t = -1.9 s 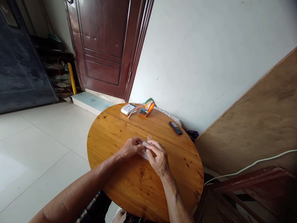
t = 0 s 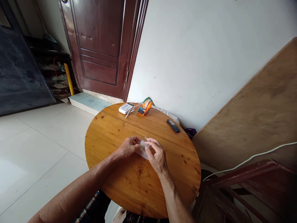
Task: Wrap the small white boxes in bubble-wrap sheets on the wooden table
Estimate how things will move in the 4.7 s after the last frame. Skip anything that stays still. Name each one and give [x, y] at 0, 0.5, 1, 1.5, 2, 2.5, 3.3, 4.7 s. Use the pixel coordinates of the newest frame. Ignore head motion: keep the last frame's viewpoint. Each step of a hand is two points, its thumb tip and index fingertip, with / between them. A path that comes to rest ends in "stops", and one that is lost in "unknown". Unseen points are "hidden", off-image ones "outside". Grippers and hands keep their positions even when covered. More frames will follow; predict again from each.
right hand: [148, 146]/[144, 144] [147, 146]/[142, 143] [150, 146]/[146, 143] [149, 144]/[145, 145] [146, 148]/[144, 143] [154, 141]/[152, 142] [154, 144]/[152, 144] [146, 138]/[147, 134]

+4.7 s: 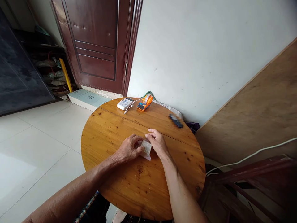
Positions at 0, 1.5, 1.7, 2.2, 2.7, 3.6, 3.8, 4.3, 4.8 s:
left hand: [142, 148]/[145, 141] [142, 146]/[144, 141] [143, 146]/[144, 141] [142, 145]/[147, 140] [141, 148]/[150, 136] [142, 145]/[145, 135] [138, 139]/[139, 133] [133, 135]/[133, 133] [141, 148]/[142, 138]
right hand: [146, 135]/[147, 130] [147, 140]/[142, 140] [151, 145]/[143, 141] [151, 152]/[142, 144] [151, 153]/[142, 145] [156, 150]/[152, 140] [160, 149]/[158, 139] [159, 148]/[157, 142] [148, 145]/[148, 138]

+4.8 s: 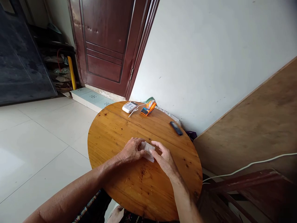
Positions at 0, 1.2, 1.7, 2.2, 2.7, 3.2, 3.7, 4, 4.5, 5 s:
bubble-wrap sheet: [148, 151] [152, 147] [153, 147] [156, 148] [153, 149] [151, 147] [152, 147] [151, 147] [152, 150] [148, 151]
right hand: [151, 149]/[150, 142] [163, 122]/[161, 122] [164, 133]/[167, 130] [164, 146]/[164, 142] [163, 148]/[162, 143] [164, 148]/[164, 143] [166, 145]/[165, 140] [158, 149]/[157, 145] [157, 158]/[158, 164] [149, 159]/[149, 144]

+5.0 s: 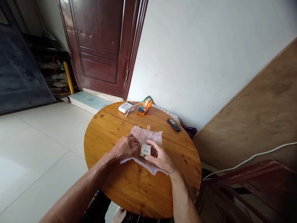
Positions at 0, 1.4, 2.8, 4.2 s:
bubble-wrap sheet: [145, 149] [140, 150] [144, 155] [144, 156]
small white box: [145, 150] [176, 154] stops
left hand: [138, 148]/[139, 145] [145, 175]/[148, 156] [139, 156]/[141, 154] [147, 176]/[150, 156]
right hand: [146, 156]/[146, 142] [130, 145]/[127, 147] [152, 164]/[148, 152] [165, 149]/[168, 141]

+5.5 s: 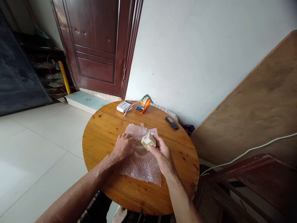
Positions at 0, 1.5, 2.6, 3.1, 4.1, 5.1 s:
bubble-wrap sheet: [142, 155] [142, 157] [143, 157] [143, 154] [143, 152] [144, 141]
small white box: [148, 141] [143, 148] [143, 148] [144, 148] [143, 147] [143, 146]
left hand: [134, 146]/[137, 144] [134, 147]/[139, 145] [133, 146]/[140, 143] [139, 153]/[145, 142] [143, 149]/[144, 141] [138, 141]/[137, 142]
right hand: [148, 145]/[150, 135] [144, 153]/[143, 142] [152, 158]/[152, 151] [141, 181]/[138, 177] [145, 172]/[141, 176] [150, 143]/[150, 143]

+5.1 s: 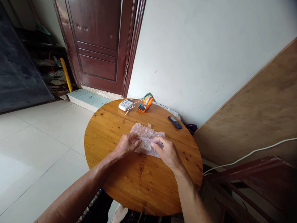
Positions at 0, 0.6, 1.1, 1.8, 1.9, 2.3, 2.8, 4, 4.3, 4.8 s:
bubble-wrap sheet: [147, 141] [148, 142] [147, 139] [147, 138] [146, 138] [145, 138] [145, 138] [146, 138] [147, 138] [152, 138]
left hand: [140, 141]/[140, 141] [141, 141]/[140, 143] [141, 141]/[140, 143] [137, 139]/[136, 139] [134, 138]/[134, 137] [129, 140]/[124, 134] [127, 141]/[124, 143] [131, 142]/[129, 143] [133, 141]/[130, 140] [142, 141]/[144, 143]
right hand: [153, 143]/[153, 143] [151, 141]/[153, 146] [154, 142]/[152, 142] [144, 145]/[143, 143] [144, 144]/[143, 143] [144, 144]/[143, 144] [144, 145]/[143, 143] [144, 146]/[140, 141] [144, 146]/[140, 144] [148, 145]/[144, 142]

